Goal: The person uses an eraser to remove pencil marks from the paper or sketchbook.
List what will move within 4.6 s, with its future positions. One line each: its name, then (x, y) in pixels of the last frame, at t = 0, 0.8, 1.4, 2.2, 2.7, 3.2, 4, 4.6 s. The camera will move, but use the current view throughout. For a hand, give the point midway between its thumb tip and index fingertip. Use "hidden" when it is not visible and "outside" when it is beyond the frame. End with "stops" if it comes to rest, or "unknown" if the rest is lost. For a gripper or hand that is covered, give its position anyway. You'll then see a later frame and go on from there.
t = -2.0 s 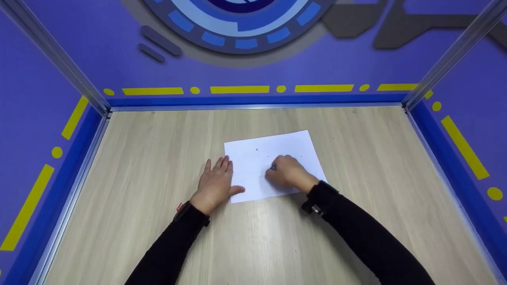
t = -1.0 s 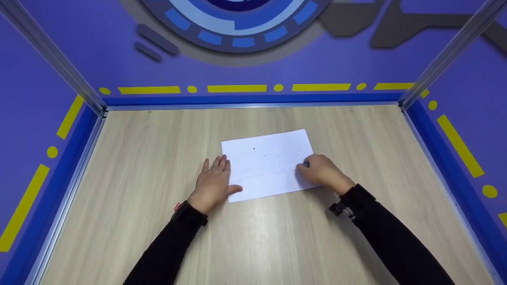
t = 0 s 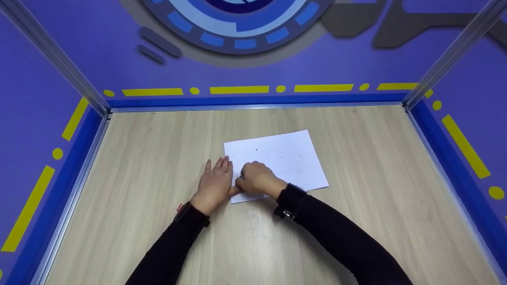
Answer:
small dark blue eraser: (242, 173) (311, 166) (306, 167) (253, 174) (298, 167) (322, 166) (274, 168) (246, 173)
right hand: (246, 186) (311, 175) (307, 175) (257, 183) (301, 176) (325, 174) (277, 175) (251, 184)

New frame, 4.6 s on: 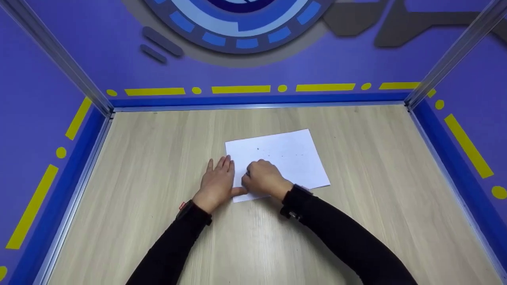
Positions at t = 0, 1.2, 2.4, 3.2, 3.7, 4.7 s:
small dark blue eraser: (248, 173) (321, 164) (266, 171) (315, 166) (298, 168) (278, 172)
right hand: (252, 183) (325, 173) (271, 182) (319, 175) (302, 176) (282, 182)

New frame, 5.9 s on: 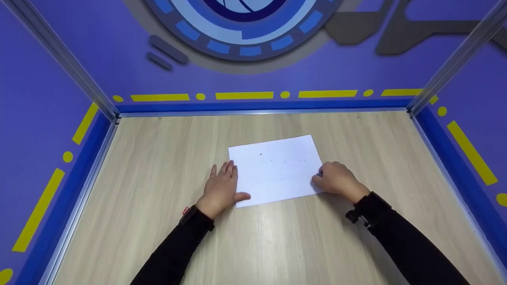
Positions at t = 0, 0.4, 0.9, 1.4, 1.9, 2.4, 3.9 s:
small dark blue eraser: (319, 174) (299, 176) (263, 181) (291, 178) (321, 175) (314, 175) (315, 175)
right hand: (323, 182) (301, 184) (268, 191) (295, 187) (325, 184) (315, 183) (318, 184)

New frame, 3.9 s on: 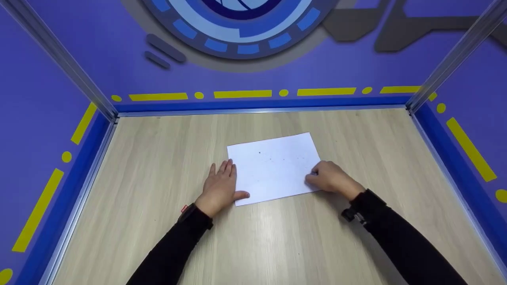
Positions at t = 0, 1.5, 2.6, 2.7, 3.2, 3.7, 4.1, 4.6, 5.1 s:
small dark blue eraser: (314, 173) (251, 177) (323, 169) (321, 168) (271, 180) (278, 182) (321, 175) (324, 170) (287, 166)
right hand: (317, 182) (254, 189) (326, 176) (324, 177) (276, 189) (283, 191) (323, 184) (327, 179) (289, 173)

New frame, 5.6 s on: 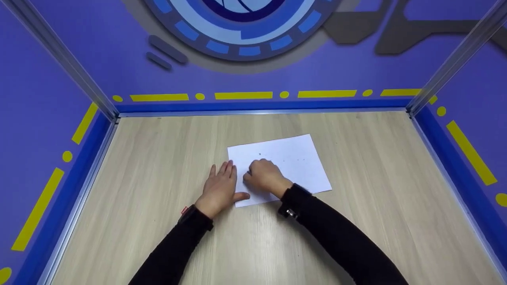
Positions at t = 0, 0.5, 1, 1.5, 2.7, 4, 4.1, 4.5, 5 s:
small dark blue eraser: (250, 172) (299, 165) (318, 163) (279, 165) (317, 157) (252, 158) (261, 156) (302, 151) (314, 151)
right hand: (254, 181) (302, 174) (321, 173) (282, 173) (320, 166) (256, 167) (264, 165) (302, 161) (314, 160)

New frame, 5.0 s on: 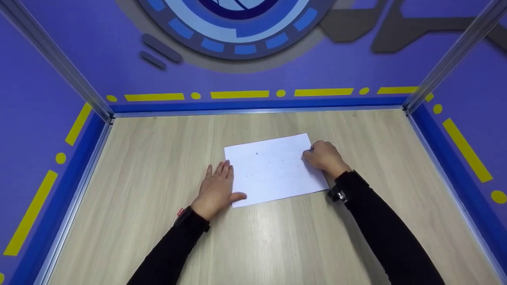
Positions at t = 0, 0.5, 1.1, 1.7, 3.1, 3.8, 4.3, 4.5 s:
small dark blue eraser: (311, 150) (281, 163) (256, 167) (315, 160) (251, 178) (316, 166) (322, 167) (319, 162)
right hand: (312, 159) (284, 170) (260, 176) (317, 170) (253, 187) (320, 175) (325, 175) (322, 171)

